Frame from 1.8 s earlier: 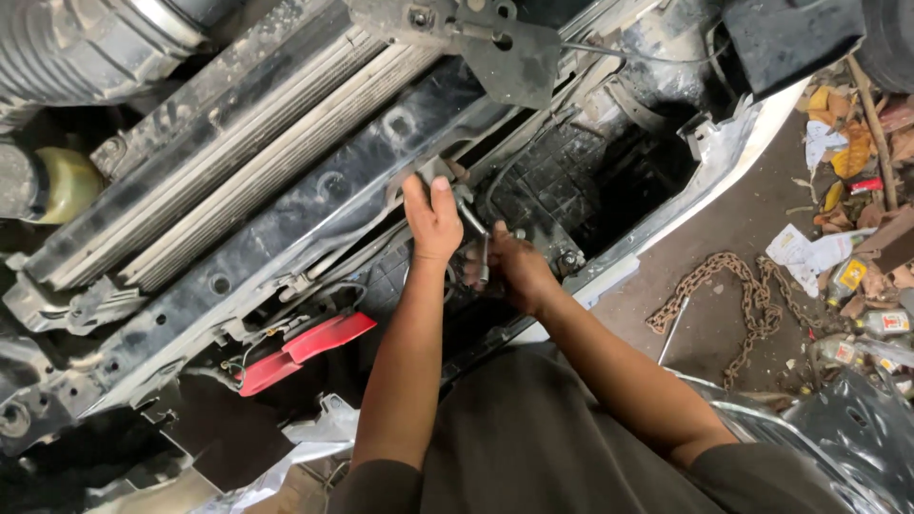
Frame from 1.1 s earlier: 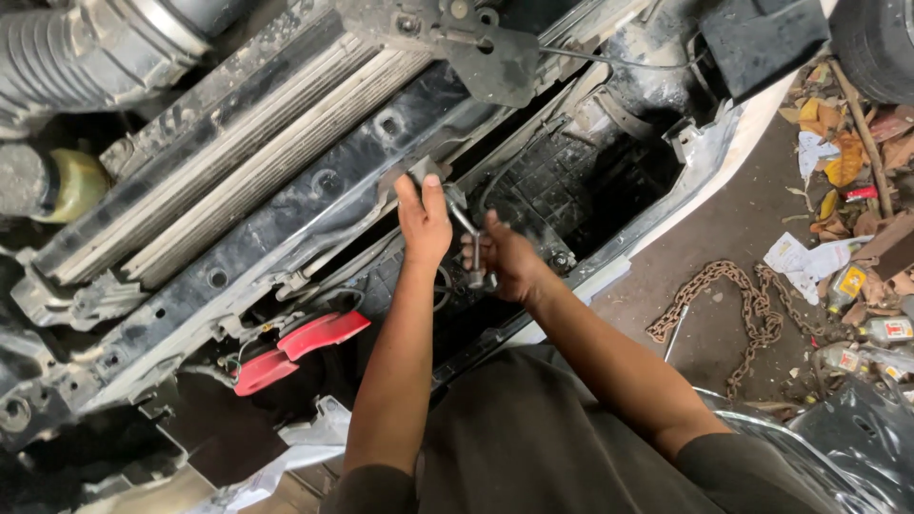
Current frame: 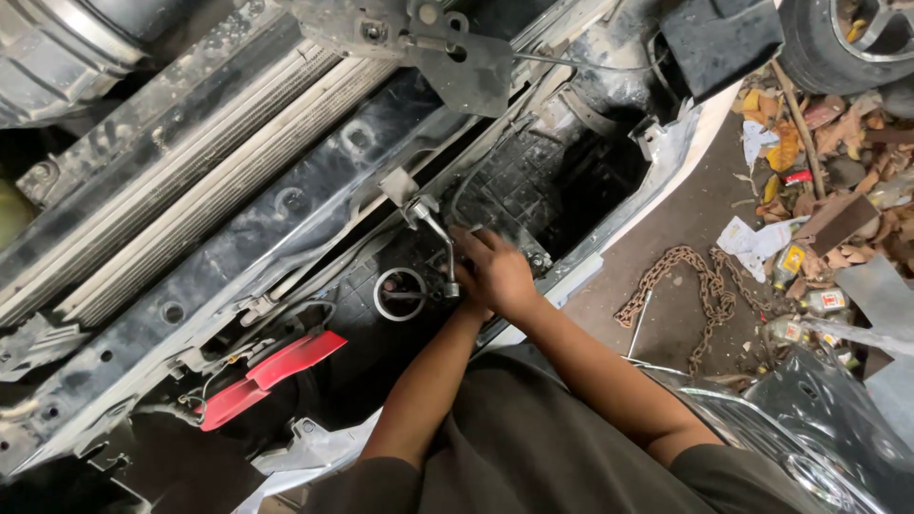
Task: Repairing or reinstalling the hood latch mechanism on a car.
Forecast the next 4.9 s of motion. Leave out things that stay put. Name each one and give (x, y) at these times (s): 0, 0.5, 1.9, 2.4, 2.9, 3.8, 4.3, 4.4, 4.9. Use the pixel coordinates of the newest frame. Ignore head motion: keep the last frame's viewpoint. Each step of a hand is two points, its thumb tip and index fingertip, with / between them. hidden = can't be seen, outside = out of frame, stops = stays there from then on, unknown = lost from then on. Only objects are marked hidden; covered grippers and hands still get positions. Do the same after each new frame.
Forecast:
Y-shaped metal socket wrench: (448, 244) (463, 237) (461, 250) (459, 247) (460, 244) (472, 237) (464, 238) (465, 234) (468, 243)
left hand: (498, 260)/(492, 235) (455, 256)/(451, 248) (510, 283)/(504, 250) (514, 281)/(513, 252) (518, 297)/(508, 263) (513, 290)/(513, 264) (512, 280)/(493, 248) (511, 279)/(497, 246) (511, 273)/(510, 252)
right hand: (452, 270)/(454, 230) (464, 237)/(462, 245) (464, 254)/(467, 251) (470, 266)/(475, 254) (471, 234)/(459, 255) (475, 249)/(464, 250) (485, 221)/(470, 245) (481, 225)/(461, 248) (455, 272)/(475, 252)

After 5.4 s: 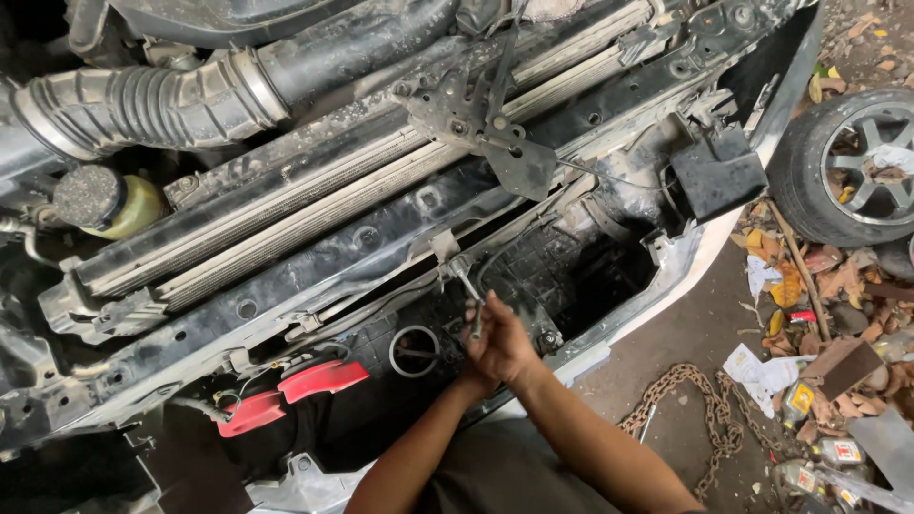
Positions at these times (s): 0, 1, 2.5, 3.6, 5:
left hand: (509, 348)/(502, 316) (469, 288)/(481, 288) (469, 283)/(484, 289) stops
right hand: (490, 295)/(474, 305) (475, 327)/(491, 304) (501, 297)/(484, 318) (485, 301)/(479, 298) (500, 299)/(488, 324)

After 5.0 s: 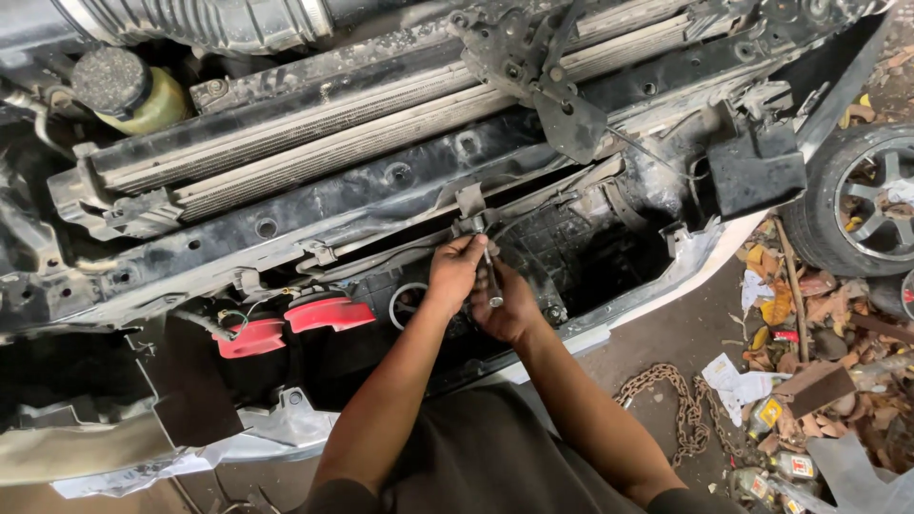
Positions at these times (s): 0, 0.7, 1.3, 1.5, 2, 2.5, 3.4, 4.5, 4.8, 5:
Y-shaped metal socket wrench: (488, 263) (486, 256) (487, 260) (490, 258) (482, 265) (466, 278) (570, 269) (541, 228) stops
gray metal hood latch mechanism: (544, 83) (544, 83) (544, 83) (544, 83) (544, 83) (544, 83) (464, 106) (459, 228) stops
left hand: (483, 236)/(493, 249) (479, 235)/(489, 245) (480, 234)/(489, 245) (483, 231)/(492, 240) (469, 239)/(479, 236) (457, 253)/(459, 257) (417, 98)/(379, 86) (395, 260)/(383, 258) (390, 245)/(387, 257) (392, 245)/(392, 256)
right hand: (511, 262)/(492, 285) (501, 265)/(490, 278) (513, 247)/(484, 264) (505, 259)/(496, 265) (475, 244)/(486, 249) (455, 240)/(461, 252) (554, 240)/(541, 252) (518, 211)/(520, 201) (517, 204)/(521, 195) (520, 205)/(532, 203)

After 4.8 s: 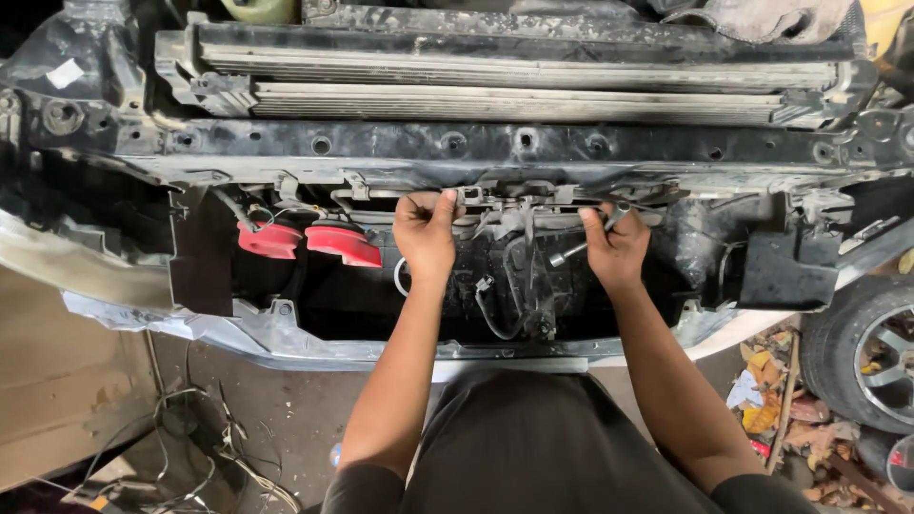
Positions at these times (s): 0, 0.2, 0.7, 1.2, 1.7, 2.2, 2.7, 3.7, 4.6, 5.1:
gray metal hood latch mechanism: (514, 208) (516, 206) (539, 203) (536, 203) (537, 205) (534, 210) (533, 203) (529, 202) (536, 202) (525, 202)
left hand: (448, 191)/(441, 202) (451, 192)/(446, 203) (471, 191)/(467, 199) (469, 188)/(465, 197) (464, 190)/(465, 197) (467, 192)/(463, 202) (465, 187)/(456, 197) (462, 189)/(457, 201) (508, 222)/(501, 220) (487, 212)/(489, 207)
right hand: (585, 208)/(593, 203) (586, 212)/(597, 217) (605, 204)/(614, 196) (601, 207)/(607, 203) (605, 207)/(611, 200) (593, 209)/(594, 201) (602, 209)/(605, 209) (590, 207)/(586, 206) (593, 209)/(588, 226) (588, 216)/(579, 220)

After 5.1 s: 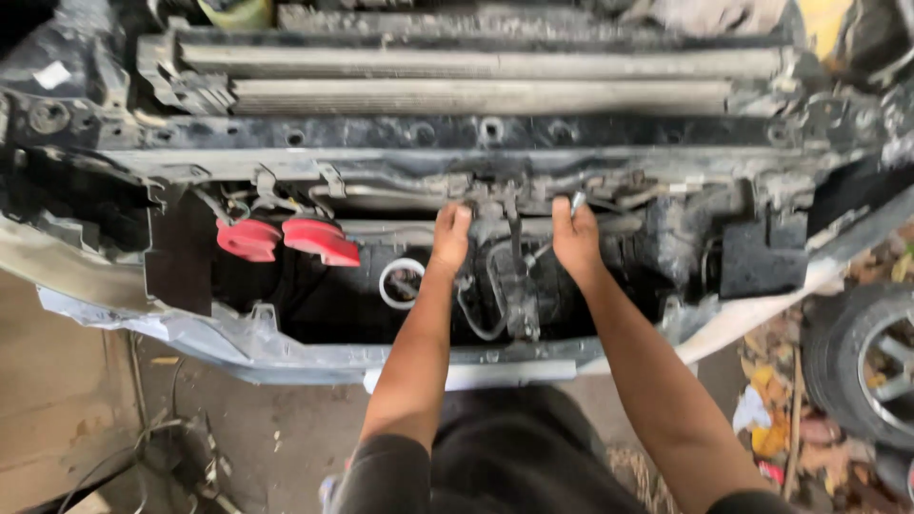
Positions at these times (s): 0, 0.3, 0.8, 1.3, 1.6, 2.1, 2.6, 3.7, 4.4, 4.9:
Y-shaped metal socket wrench: (563, 231) (555, 215) (554, 216) (562, 228) (563, 224) (568, 229) (581, 229) (524, 290) (532, 254) hidden
gray metal hood latch mechanism: (503, 197) (496, 182) (494, 183) (506, 197) (507, 190) (512, 190) (513, 191) (552, 251) (562, 239) (558, 254)
left hand: (465, 205)/(469, 204) (451, 187)/(462, 189) (449, 186)/(466, 190) (435, 186)/(457, 181) (452, 175)/(461, 197) (463, 176)/(473, 182) (460, 182)/(456, 186) (432, 276)/(434, 276) (518, 195)/(516, 196) outside
right hand: (556, 201)/(549, 208) (549, 189)/(547, 208) (546, 188)/(544, 205) (557, 199)/(554, 202) (558, 192)/(556, 202) (560, 198)/(562, 201) (568, 209)/(570, 225) (514, 277)/(517, 275) (519, 254)/(527, 265) unknown

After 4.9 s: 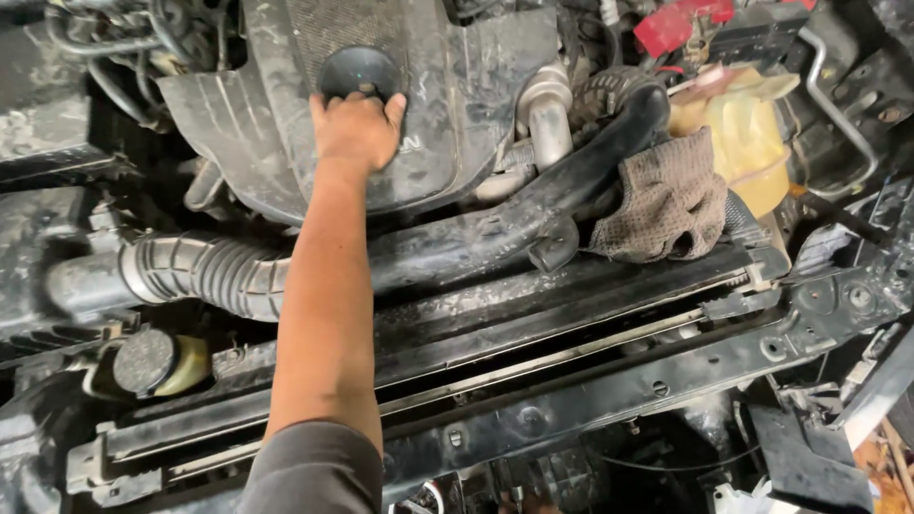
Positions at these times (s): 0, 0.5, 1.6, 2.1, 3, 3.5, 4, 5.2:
gray metal hood latch mechanism: (548, 497) (552, 508) outside outside outside outside outside outside
left hand: (398, 95)/(372, 113) (395, 126)/(376, 148) outside outside unknown

